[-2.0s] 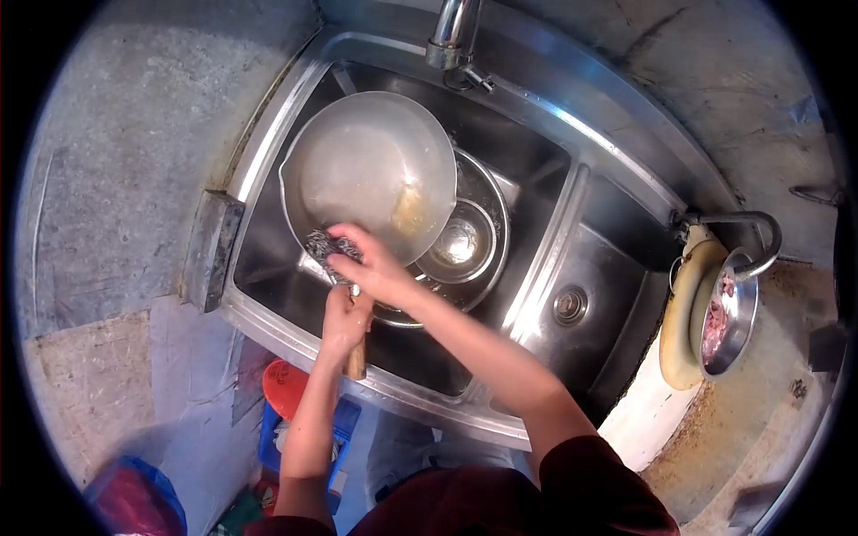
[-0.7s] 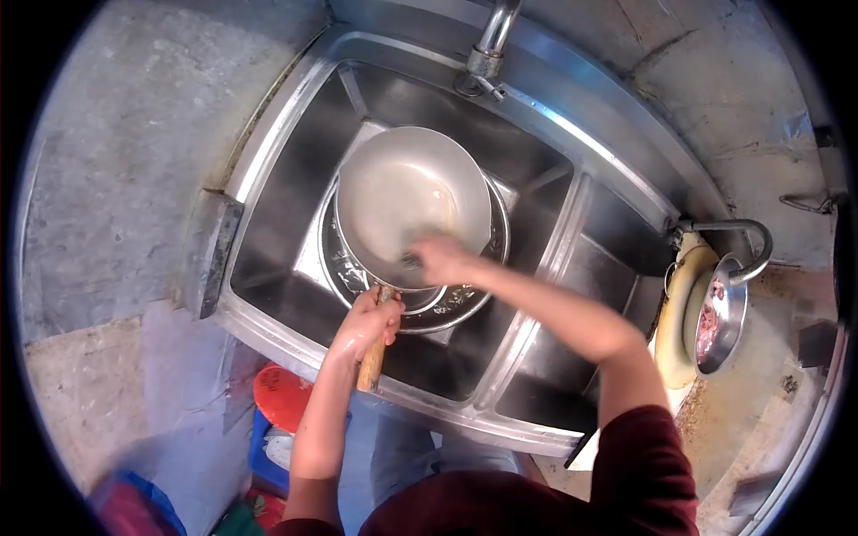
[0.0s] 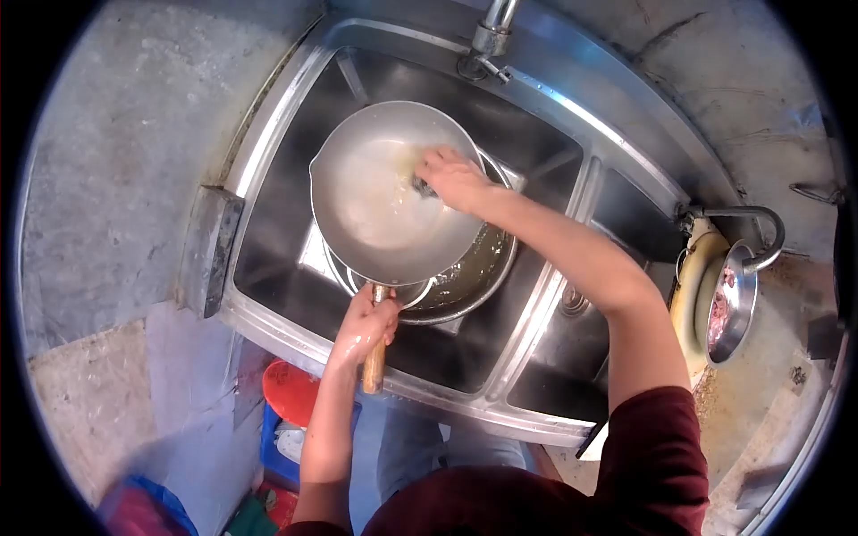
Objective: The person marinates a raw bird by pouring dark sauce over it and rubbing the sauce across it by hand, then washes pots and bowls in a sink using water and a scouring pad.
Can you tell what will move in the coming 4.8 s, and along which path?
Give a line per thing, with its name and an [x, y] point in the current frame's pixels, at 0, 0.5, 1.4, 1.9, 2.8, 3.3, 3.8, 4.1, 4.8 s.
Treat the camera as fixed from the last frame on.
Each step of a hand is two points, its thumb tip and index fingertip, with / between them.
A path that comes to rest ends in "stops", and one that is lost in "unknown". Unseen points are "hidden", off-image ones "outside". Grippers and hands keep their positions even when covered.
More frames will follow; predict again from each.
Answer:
metal saucepan with wooden handle: [397, 193] [405, 191] [419, 189] [381, 161] [424, 173] [390, 141] [424, 186] [419, 149] [381, 130]
steel wool scouring pad: [425, 180] [362, 213] [403, 125] [437, 201] hidden hidden hidden hidden hidden
left hand: [398, 303]/[394, 295] [408, 304]/[404, 298] [410, 294]/[407, 290] [367, 267]/[353, 257] [426, 274]/[424, 271] [394, 258]/[391, 254] [417, 282]/[416, 280] [447, 198]/[450, 198] [463, 87]/[470, 98]
right hand: [429, 212]/[411, 201] [376, 212]/[368, 200] [413, 147]/[408, 139] [455, 231]/[441, 214] [507, 74]/[506, 72] [377, 215]/[373, 201] [408, 155]/[399, 152] [410, 136]/[396, 138] [426, 255]/[494, 182]

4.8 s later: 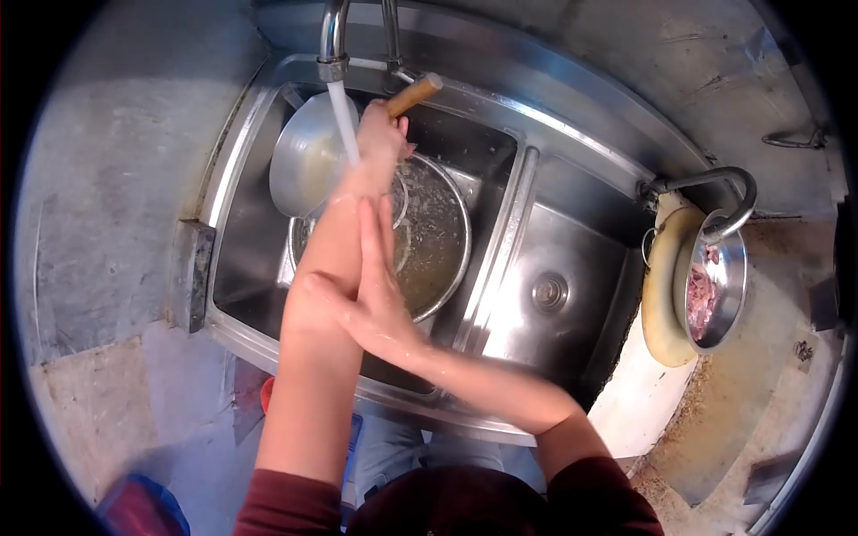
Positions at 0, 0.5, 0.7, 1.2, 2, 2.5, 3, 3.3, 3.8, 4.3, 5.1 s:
metal saucepan with wooden handle: [316, 155] [325, 180] [315, 199] [253, 189] [340, 200] [369, 210] [341, 218] [330, 193] [331, 170] [336, 182] [341, 218]
steel wool scouring pad: hidden hidden hidden hidden [375, 179] [329, 204] [369, 161] [323, 234] [299, 238] hidden hidden
left hand: [385, 103]/[394, 112] [339, 253]/[340, 255] [319, 288]/[312, 281] [273, 286]/[258, 273] [338, 294]/[341, 284] [363, 306]/[363, 298] [339, 314]/[340, 306] [338, 286]/[330, 277] [354, 263]/[346, 257] [360, 268]/[354, 263] [351, 314]/[345, 310]
right hand: [318, 261]/[378, 189] [385, 246]/[382, 258] [359, 188]/[354, 198] [417, 226]/[418, 213] [387, 199]/[375, 191] [324, 212]/[335, 193] [369, 181]/[365, 180] [320, 243]/[328, 211] [319, 251]/[302, 222] [296, 235]/[298, 195] [328, 150]/[329, 147]

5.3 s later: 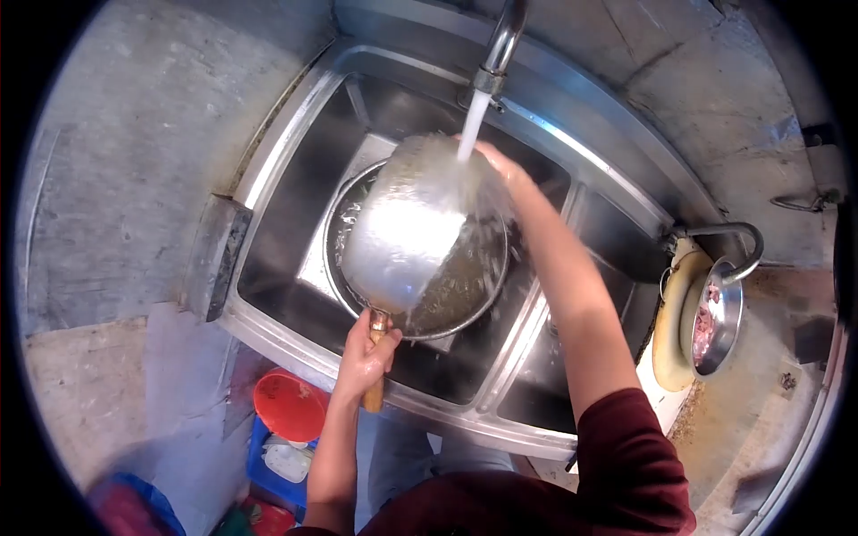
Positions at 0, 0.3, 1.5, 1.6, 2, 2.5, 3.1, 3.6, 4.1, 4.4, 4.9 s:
metal saucepan with wooden handle: [406, 225] [357, 182] [434, 220] [434, 211] [454, 245] [420, 182] [411, 194] [417, 196] [408, 215] [351, 185] [332, 177]
steel wool scouring pad: hidden [434, 246] [443, 234] [444, 233] [454, 255] [465, 280] [476, 305] hidden hidden hidden hidden
left hand: [398, 331]/[390, 325] [382, 283]/[378, 278] [422, 327]/[415, 319] [421, 326]/[416, 316] [410, 377]/[407, 361] [425, 300]/[429, 301] [440, 287]/[430, 282] [426, 301]/[418, 294] [411, 312]/[403, 305] [367, 290]/[353, 278] [359, 296]/[351, 289]
right hand: [447, 148]/[432, 150] [437, 193]/[422, 204] [401, 225]/[383, 198] [402, 275]/[371, 251] [418, 146]/[403, 155] [449, 199]/[425, 203] [486, 220]/[478, 222] [424, 154]/[418, 157] [464, 232]/[457, 212] [472, 163]/[480, 146] [493, 113]/[504, 106]

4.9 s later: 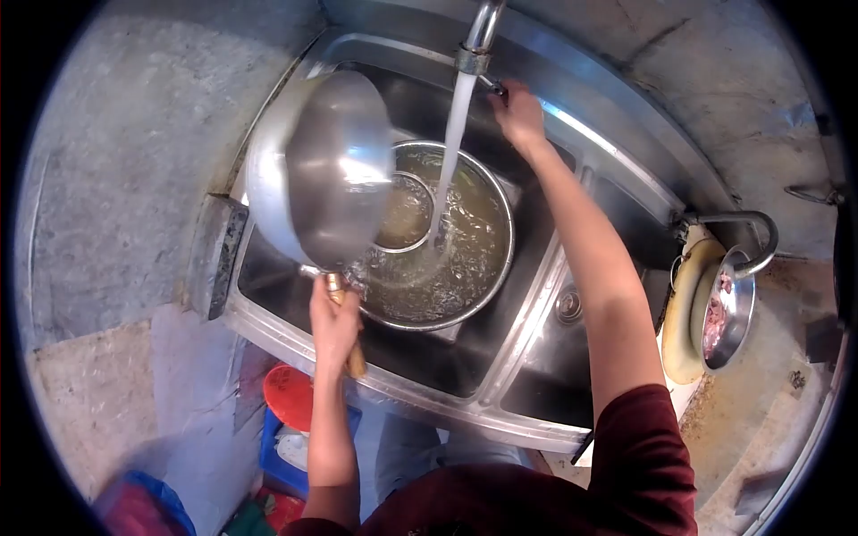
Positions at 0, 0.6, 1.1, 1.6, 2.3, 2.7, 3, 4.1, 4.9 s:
metal saucepan with wooden handle: [322, 170] [429, 227] [428, 238] [421, 237] [430, 222] [394, 212] [384, 185] [418, 179] [622, 294]
left hand: [354, 291]/[346, 283] [426, 333]/[419, 324] [427, 339]/[421, 332] [423, 338]/[417, 330] [438, 335]/[429, 326] [403, 325]/[395, 317] [399, 296]/[392, 290] [383, 225]/[394, 220] [424, 265]/[420, 245]
right hand: [491, 95]/[502, 88] [492, 93]/[503, 89] [492, 95]/[502, 88] [488, 93]/[494, 93] [398, 170]/[399, 166] [425, 209]/[415, 198] [393, 247]/[389, 237] [489, 343]/[497, 324] [596, 403]/[612, 394]

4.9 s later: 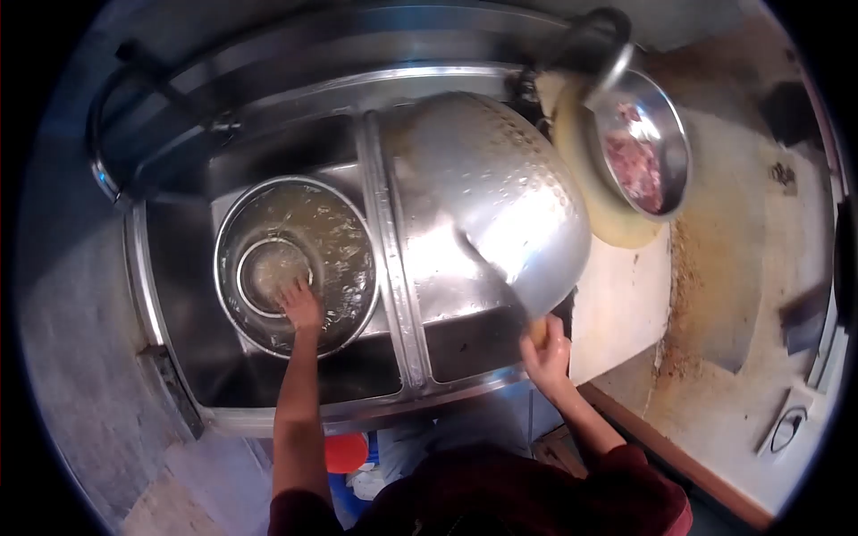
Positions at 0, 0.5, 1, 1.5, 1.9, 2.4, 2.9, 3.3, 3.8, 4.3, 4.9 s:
metal saucepan with wooden handle: [489, 204] [464, 221] [466, 210] stops
small steel bowl: [273, 276] [265, 269] [236, 273] [260, 262] [272, 272] [227, 313] [247, 304] hidden hidden hidden hidden
medium steel mixing bowl: [282, 279] [282, 279] [282, 279] [282, 279] [284, 274] [254, 235] [225, 260] [214, 358] [205, 402] [191, 399] [194, 427]
left hand: [314, 290]/[302, 275] [291, 291]/[281, 278] [230, 274]/[233, 276] [280, 288]/[271, 274] [290, 291]/[272, 277] [195, 320]/[206, 314] [195, 324]/[214, 307] [192, 384]/[197, 377] [191, 452]/[189, 436] [185, 450]/[183, 431] [192, 481]/[192, 461]
right hand: [527, 333]/[541, 315] [498, 315]/[501, 312] [480, 307]/[481, 302] [301, 242]/[305, 232] [318, 252]/[326, 251] [297, 238]/[304, 241] [277, 292]/[281, 296] [260, 282]/[264, 262] [304, 273]/[313, 260] [343, 327]/[345, 321] [289, 321]/[285, 296]

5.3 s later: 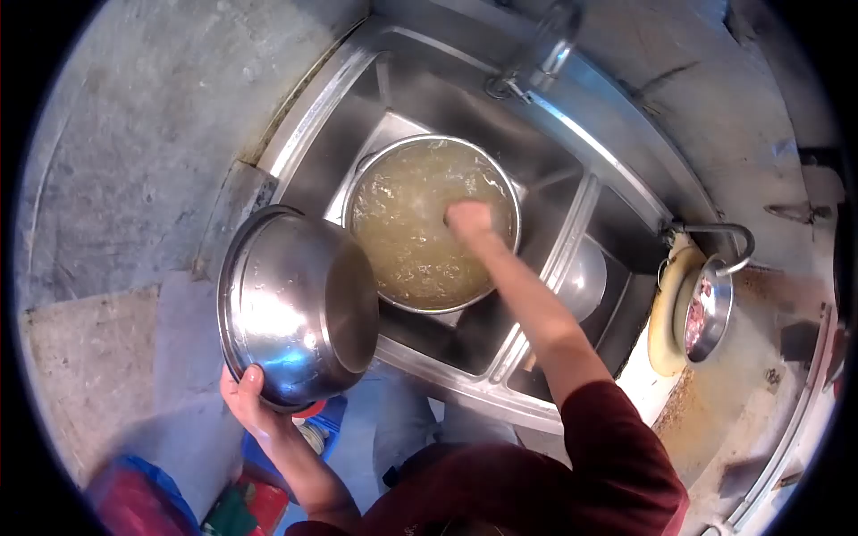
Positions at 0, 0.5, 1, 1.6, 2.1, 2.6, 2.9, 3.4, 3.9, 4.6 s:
metal saucepan with wooden handle: [581, 279] [581, 279] [581, 279] [581, 279] [581, 279] [581, 279] [581, 279] [564, 280] [612, 321] [655, 320]
steel wool scouring pad: [452, 217] hidden hidden [655, 422] [661, 448] [662, 451] hidden hidden hidden hidden
medium steel mixing bowl: [298, 308] [326, 308] [356, 314] [446, 364] [654, 452] [646, 429] stops
left hand: [252, 373]/[252, 341] [264, 359]/[264, 320] [286, 345]/[287, 313] [405, 403]/[394, 363] [656, 473]/[651, 465] [617, 460]/[630, 458] [605, 406]/[607, 395] [297, 388]/[300, 386] [470, 374]/[464, 362] [548, 387]/[541, 378]
right hand: [446, 223]/[450, 209] [448, 238]/[444, 216] [460, 267]/[465, 259] [637, 422]/[658, 415] [643, 453]/[652, 448] [643, 473]/[647, 469] [631, 435]/[632, 428] [525, 342]/[523, 345] [584, 428]/[583, 426] [616, 465]/[625, 457]

